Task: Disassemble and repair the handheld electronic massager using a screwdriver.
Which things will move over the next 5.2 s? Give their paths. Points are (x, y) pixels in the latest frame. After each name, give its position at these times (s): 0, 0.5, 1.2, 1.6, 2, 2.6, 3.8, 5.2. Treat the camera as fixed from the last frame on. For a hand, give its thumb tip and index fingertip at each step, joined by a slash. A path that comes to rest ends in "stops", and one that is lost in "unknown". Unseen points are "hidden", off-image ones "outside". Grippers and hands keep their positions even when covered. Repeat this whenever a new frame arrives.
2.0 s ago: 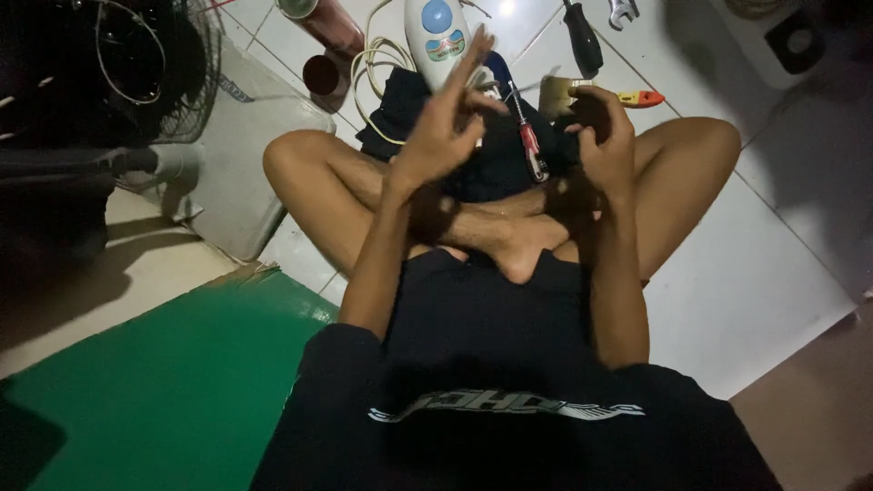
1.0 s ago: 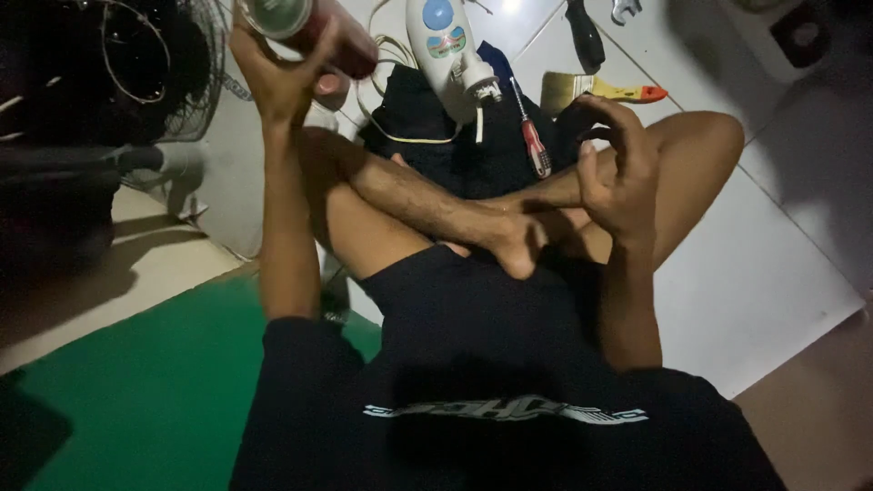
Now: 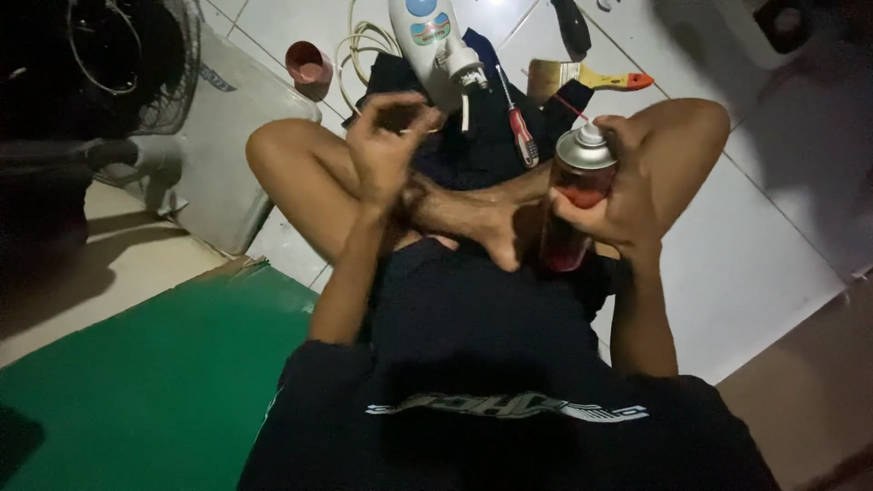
red spray can with straw: (576, 202) (539, 203) (537, 201) (497, 194) (345, 98) outside (303, 9) (303, 9)
left hand: (437, 112)/(416, 98) (393, 80)/(373, 65) (375, 78)/(371, 71) (475, 254)/(482, 148) (364, 111)/(365, 99) outside (396, 81)/(397, 80) (412, 119)/(401, 96)
right hand: (550, 194)/(600, 118) (524, 187)/(561, 122) (527, 187)/(565, 120) (479, 204)/(540, 118) (458, 128)/(487, 50) (511, 143)/(522, 113) (511, 91)/(502, 69) (509, 107)/(494, 83)

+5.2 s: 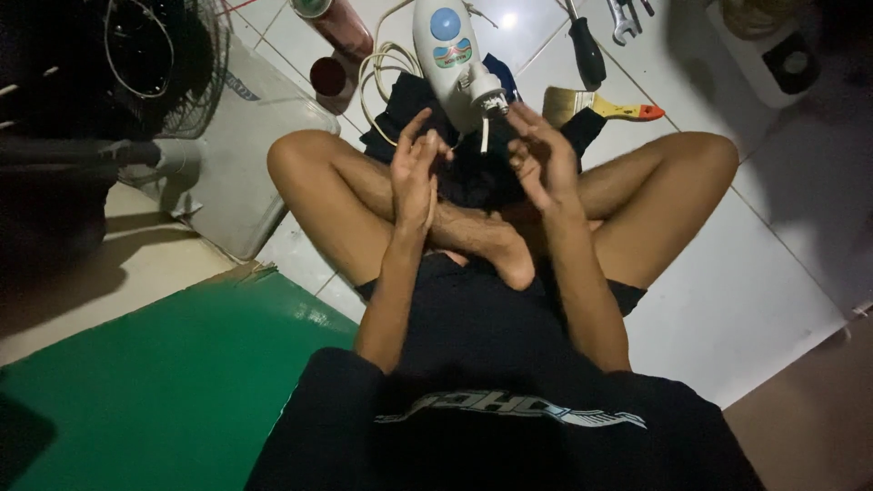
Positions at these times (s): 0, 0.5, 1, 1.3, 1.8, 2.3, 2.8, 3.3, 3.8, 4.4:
left hand: (433, 134)/(424, 111) (432, 132)/(427, 117) (440, 131)/(434, 111) (434, 130)/(439, 112) (465, 132)/(454, 110) (448, 135)/(447, 147) (420, 128)/(438, 128) (480, 148)/(477, 97) (441, 151)/(438, 109) (451, 155)/(444, 115)
right hand: (529, 128)/(514, 104) (522, 129)/(501, 122) (534, 133)/(528, 116) (547, 140)/(541, 124) (519, 164)/(513, 149) (496, 155)/(490, 138) (522, 126)/(534, 78) (526, 146)/(521, 125) (493, 168)/(482, 150) (492, 161)/(499, 120)

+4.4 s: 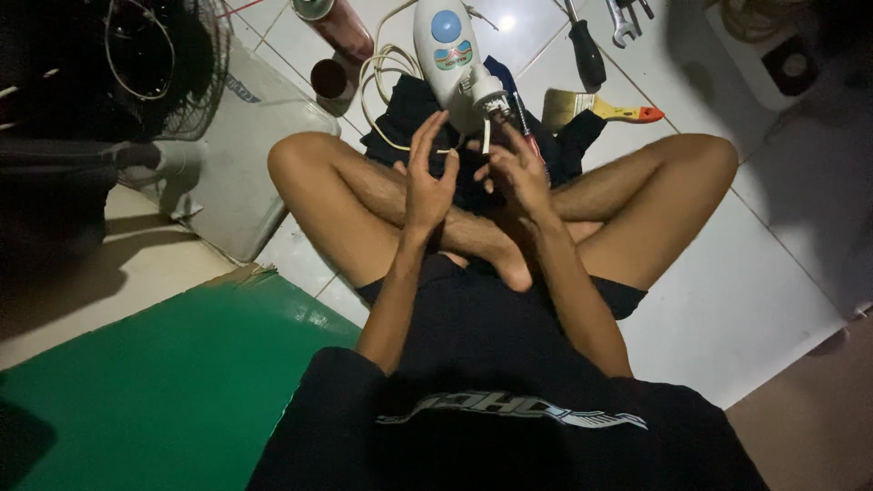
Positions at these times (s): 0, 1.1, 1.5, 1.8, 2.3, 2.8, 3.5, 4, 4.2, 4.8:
white corded appliance with blue dial: (452, 56) (452, 56) (454, 56) (478, 76) (458, 71) (450, 76) (515, 116) (502, 154) (501, 163) (469, 83)
red-handled screwdriver: (531, 143) (531, 143) (532, 147) (535, 152) (538, 157) (538, 156) (553, 176) (551, 171) (551, 169) (549, 162)
left hand: (453, 154)/(447, 113) (453, 125)/(435, 63) (485, 109)/(480, 60) (522, 89)/(496, 55) (557, 92)/(523, 39) (523, 109)/(519, 49) (490, 93)/(516, 31) (429, 109)/(477, 37) (423, 123)/(470, 43) (414, 76)/(439, 16)
right hand: (494, 160)/(500, 119) (538, 170)/(550, 131) (538, 166)/(547, 136) (534, 166)/(542, 136) (528, 164)/(532, 137) (522, 168)/(528, 143) (531, 171)/(543, 144) (543, 167)/(558, 138) (555, 172)/(567, 146) (543, 158)/(561, 133)

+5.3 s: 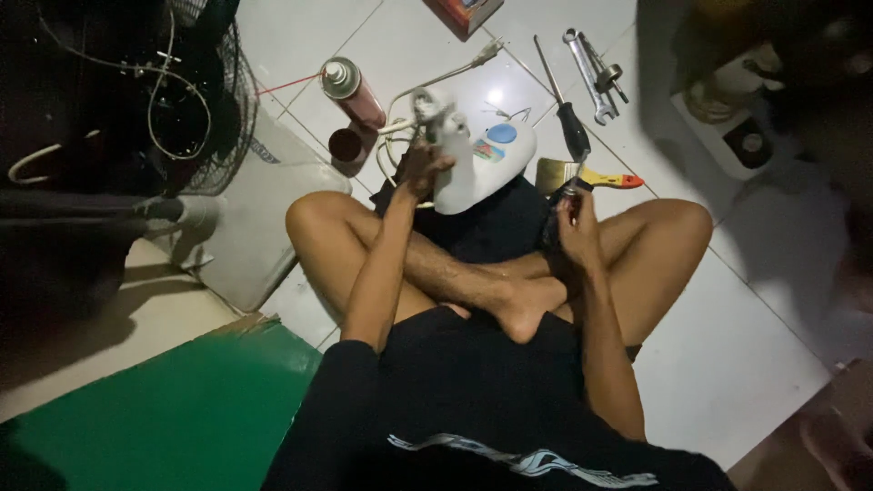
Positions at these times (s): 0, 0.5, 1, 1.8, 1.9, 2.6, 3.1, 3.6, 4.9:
white corded appliance with blue dial: (482, 155) (496, 135) (484, 123) (491, 143) (493, 155) (500, 165) (494, 138) (504, 133) (506, 135)
red-handled screwdriver: (570, 195) (522, 202) (508, 209) (488, 173) (488, 171) (487, 159) (498, 170) (488, 169) (501, 186)
left hand: (470, 155)/(452, 160) (480, 177)/(489, 135) (464, 157)/(447, 113) (449, 125)/(435, 105) (449, 118)/(436, 99) (451, 120)/(443, 106) (461, 135)/(452, 114) (462, 143)/(456, 127) (455, 138)/(451, 115)
right hand: (563, 204)/(568, 191) (520, 214)/(524, 179) (506, 218)/(504, 189) (496, 194)/(484, 159) (493, 186)/(480, 153) (489, 170)/(476, 140) (497, 175)/(484, 150) (507, 198)/(484, 160) (502, 188)/(492, 171)

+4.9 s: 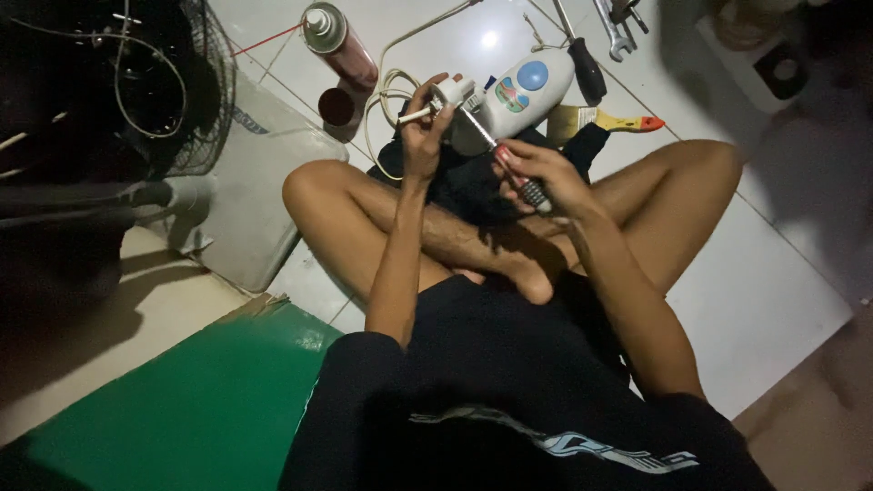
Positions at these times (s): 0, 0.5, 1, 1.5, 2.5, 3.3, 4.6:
red-handled screwdriver: (506, 157) (506, 155) (493, 141) (505, 155) (502, 152) (501, 157) (504, 161)
right hand: (509, 161)/(495, 139) (492, 163)/(514, 152) (513, 169)/(494, 129) (515, 160)/(497, 149) (505, 171)/(504, 133) (506, 173)/(505, 137) (495, 167)/(501, 164)

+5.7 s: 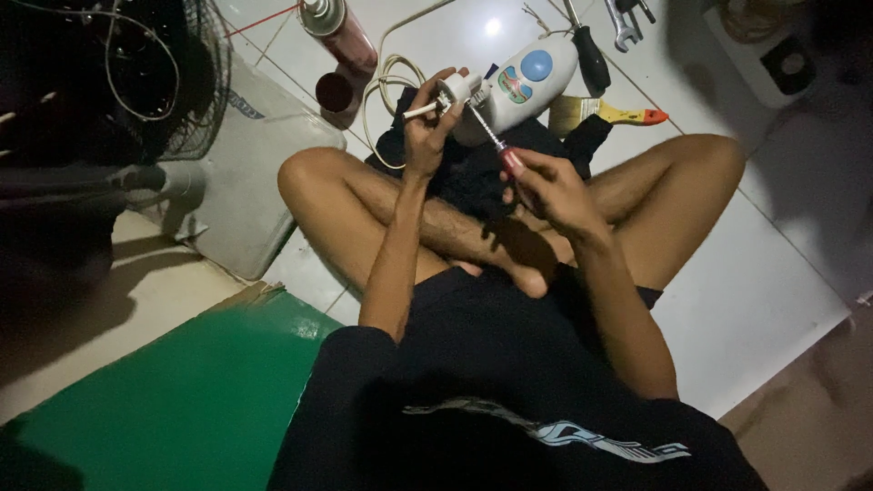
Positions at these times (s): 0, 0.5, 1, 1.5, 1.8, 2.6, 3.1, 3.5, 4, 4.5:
right hand: (511, 166)/(498, 154) (501, 172)/(506, 160) (505, 175)/(503, 136) (502, 168)/(499, 145) (505, 152)/(505, 175) (505, 163)/(501, 147) (512, 166)/(515, 167) (500, 170)/(501, 150) stops

